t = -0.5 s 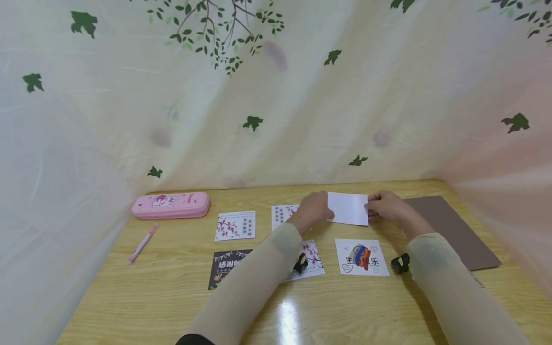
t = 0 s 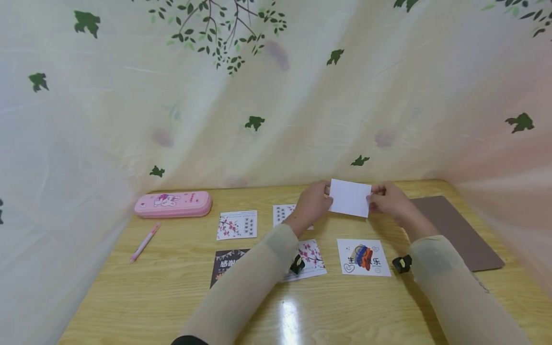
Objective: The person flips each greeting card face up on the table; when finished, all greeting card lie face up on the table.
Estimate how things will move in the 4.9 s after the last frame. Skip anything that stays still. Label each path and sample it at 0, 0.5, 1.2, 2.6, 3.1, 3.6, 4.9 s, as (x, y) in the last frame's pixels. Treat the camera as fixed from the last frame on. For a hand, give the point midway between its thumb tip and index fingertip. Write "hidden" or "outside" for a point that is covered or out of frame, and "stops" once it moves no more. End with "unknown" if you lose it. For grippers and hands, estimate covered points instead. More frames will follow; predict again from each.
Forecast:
white greeting card with pink blossoms: (350, 198) (355, 192) (357, 184) (355, 198) (353, 196) (352, 202) (349, 216)
left hand: (332, 191) (338, 191) (339, 187) (335, 194) (327, 182) (331, 197) (328, 220)
right hand: (370, 194) (372, 189) (374, 184) (367, 193) (368, 190) (368, 195) (364, 211)

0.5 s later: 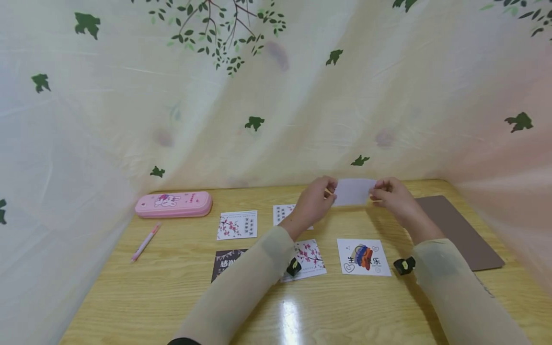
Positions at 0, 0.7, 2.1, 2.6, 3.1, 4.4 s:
white greeting card with pink blossoms: (354, 192) (356, 183) (354, 197) (353, 196) (351, 201) (349, 215)
left hand: (337, 191) (339, 186) (335, 194) (326, 182) (331, 197) (327, 219)
right hand: (372, 188) (374, 184) (367, 192) (368, 190) (368, 194) (364, 211)

